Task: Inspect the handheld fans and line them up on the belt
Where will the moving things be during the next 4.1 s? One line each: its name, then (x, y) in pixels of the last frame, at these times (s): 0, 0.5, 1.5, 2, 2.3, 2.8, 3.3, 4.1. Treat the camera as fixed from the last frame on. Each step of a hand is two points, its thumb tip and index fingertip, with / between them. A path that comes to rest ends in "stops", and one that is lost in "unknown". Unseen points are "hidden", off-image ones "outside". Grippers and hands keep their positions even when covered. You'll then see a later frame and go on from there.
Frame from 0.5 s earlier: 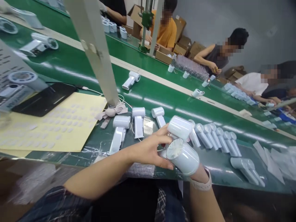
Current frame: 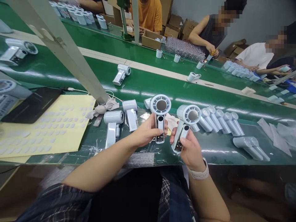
light blue handheld fan: (160, 116) (161, 116) (164, 121) (165, 122) (165, 121) (166, 124) (165, 126) (172, 130)
light blue handheld fan: (185, 126) (181, 127) (182, 135) (188, 133) (186, 131) (185, 132) (186, 133) (192, 136)
left hand: (167, 131)/(164, 118) (167, 130)/(164, 123) (168, 127)/(165, 122) (169, 129)/(167, 124) (171, 129)/(167, 120) (163, 126)/(164, 120) (169, 138)/(172, 128) (168, 136)/(168, 124)
right hand: (180, 136)/(178, 129) (176, 138)/(175, 129) (179, 139)/(174, 135) (182, 135)/(178, 133) (183, 134)/(180, 129) (191, 132)/(179, 127) (190, 129)/(181, 128) (199, 131)/(192, 123)

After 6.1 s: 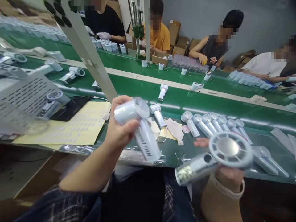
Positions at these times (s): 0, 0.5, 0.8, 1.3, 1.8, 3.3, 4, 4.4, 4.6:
light blue handheld fan: (139, 126) (189, 135) (231, 151) stops
light blue handheld fan: (215, 157) (195, 144) (245, 153) stops
light blue handheld fan: (158, 115) (158, 115) (158, 111) (154, 102) (145, 106) (135, 104) (134, 102) (135, 104) (136, 105)
light blue handheld fan: (163, 92) (163, 92) (163, 92) (163, 92) (166, 86) (139, 99) stops
white charging cable: (161, 141) (161, 141) (161, 141) (161, 141) (161, 141) (145, 139) (145, 141) (147, 140) (148, 141)
left hand: (141, 113)/(134, 96) (185, 140)/(184, 121) (163, 119)/(162, 114) (157, 108)/(151, 98) (155, 98)/(153, 102) (128, 101)/(149, 110) (126, 97)/(146, 107) (127, 103)/(149, 111) (127, 104)/(150, 112)
right hand: (214, 155)/(222, 128) (185, 147)/(198, 126) (235, 159)/(240, 145) (176, 110)/(177, 105) (169, 93)/(169, 91) (151, 126)/(152, 134) (151, 130)/(148, 135) (158, 125)/(158, 136) (158, 125)/(156, 135)

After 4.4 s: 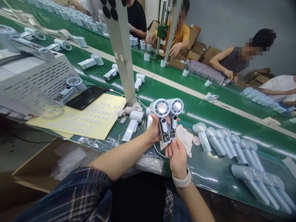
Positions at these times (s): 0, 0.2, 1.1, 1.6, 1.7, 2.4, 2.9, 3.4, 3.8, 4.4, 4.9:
light blue handheld fan: (162, 118) (164, 120) (174, 119) (177, 121) (178, 121) (178, 123) (177, 122) (177, 122) (179, 123) (174, 125) (184, 134)
light blue handheld fan: (174, 117) (176, 117) (197, 138) (197, 139) (198, 138) (200, 140) (197, 140) (198, 142) (200, 142) (214, 156) (201, 149)
white charging cable: (159, 152) (159, 153) (168, 151) stops
left hand: (153, 114)/(168, 124) (153, 116)/(169, 125) (176, 119)/(176, 121) (181, 134)/(180, 121) (182, 134)/(180, 123) (182, 135)/(181, 123) (181, 130)/(177, 125) (180, 130)/(176, 123) (181, 135)/(177, 124) (180, 137)/(177, 129) (184, 136)/(184, 133)
right hand: (174, 138)/(171, 150) (174, 139)/(169, 149) (192, 144)/(189, 137) (192, 145)/(188, 139) (193, 145)/(187, 139) (193, 147)/(190, 139) (193, 144)/(189, 139) (193, 145)/(191, 139) (193, 145)/(192, 140) (195, 152)/(199, 143) (195, 151)/(193, 146)

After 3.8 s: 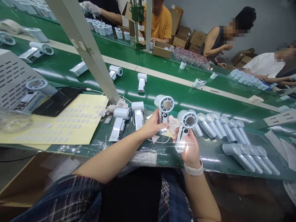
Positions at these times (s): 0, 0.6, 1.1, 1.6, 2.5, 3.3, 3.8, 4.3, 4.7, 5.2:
light blue handheld fan: (165, 113) (162, 116) (173, 125) (175, 127) (177, 126) (180, 130) (133, 185) (142, 125) (210, 167) (227, 156)
light blue handheld fan: (186, 128) (201, 139) (190, 135) (192, 139) (196, 139) (193, 139) (270, 217) (239, 177) (209, 175) (234, 154)
left hand: (170, 125)/(165, 115) (170, 127)/(166, 119) (172, 125)/(173, 122) (171, 135)/(177, 125) (171, 131)/(174, 122) (176, 140)/(174, 127) (160, 172)/(156, 127) (149, 122)/(135, 99) (192, 156)/(193, 133) (160, 127)/(160, 117)
right hand: (182, 132)/(181, 128) (185, 139)/(189, 130) (185, 138)/(184, 133) (197, 139)/(182, 133) (198, 140)/(191, 134) (191, 142)/(193, 130) (249, 219)/(234, 171) (227, 166)/(227, 133) (192, 165)/(185, 130) (222, 157)/(228, 149)

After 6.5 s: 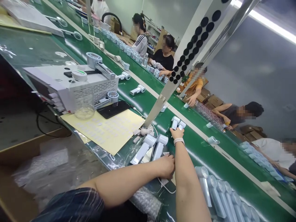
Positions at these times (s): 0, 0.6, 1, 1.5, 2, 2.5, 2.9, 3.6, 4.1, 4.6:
light blue handheld fan: (181, 126) (200, 168) (194, 162) (192, 156) (191, 154) (189, 154) (193, 157) (204, 172) (234, 197) (228, 193)
light blue handheld fan: (174, 124) (188, 164) (185, 158) (180, 152) (179, 153) (176, 150) (179, 155) (193, 167) (195, 164) (196, 166)
white charging cable: (166, 188) (166, 188) (161, 186) (160, 185) (160, 188) (163, 192) (165, 190) (179, 196) stops
left hand: (172, 178)/(176, 169) (180, 150)/(184, 162) (176, 145)/(182, 156) (174, 144)/(178, 155) (172, 146)/(179, 153) (170, 139)/(176, 153) (172, 147)/(179, 159) (188, 168)/(186, 164) (189, 166)/(183, 160) (186, 175)/(184, 163)
right hand: (172, 128)/(174, 127) (182, 186)/(181, 173) (178, 180)/(178, 181) (170, 180)/(166, 185) (175, 177)/(167, 184) (172, 180)/(166, 187) (179, 176)/(174, 187) (185, 177)/(185, 167) (204, 189)/(201, 182) (197, 189)/(196, 182)

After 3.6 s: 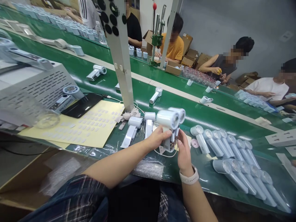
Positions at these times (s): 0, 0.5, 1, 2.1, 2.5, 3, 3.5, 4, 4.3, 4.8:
light blue handheld fan: (177, 126) (202, 135) (195, 136) (192, 140) (192, 140) (194, 141) (193, 142) (192, 142) (191, 143) (190, 146)
light blue handheld fan: (167, 126) (171, 123) (172, 123) (171, 124) (173, 126) (175, 127) (175, 132) (178, 134) (171, 133) (166, 133)
left hand: (171, 130)/(173, 128) (175, 128)/(172, 125) (176, 137)/(173, 127) (176, 132)/(172, 125) (178, 135)/(174, 128) (177, 137)/(176, 129) (176, 131)/(173, 129) (178, 141)/(178, 130) (174, 139)/(179, 133) (165, 129)/(183, 133)
right hand: (177, 139)/(177, 131) (195, 141)/(194, 137) (189, 144)/(188, 139) (188, 145)/(185, 142) (189, 145)/(186, 141) (192, 145)/(189, 141) (198, 141)/(187, 139) (198, 143)/(191, 139) (196, 141)/(188, 140) (195, 144)/(190, 140)

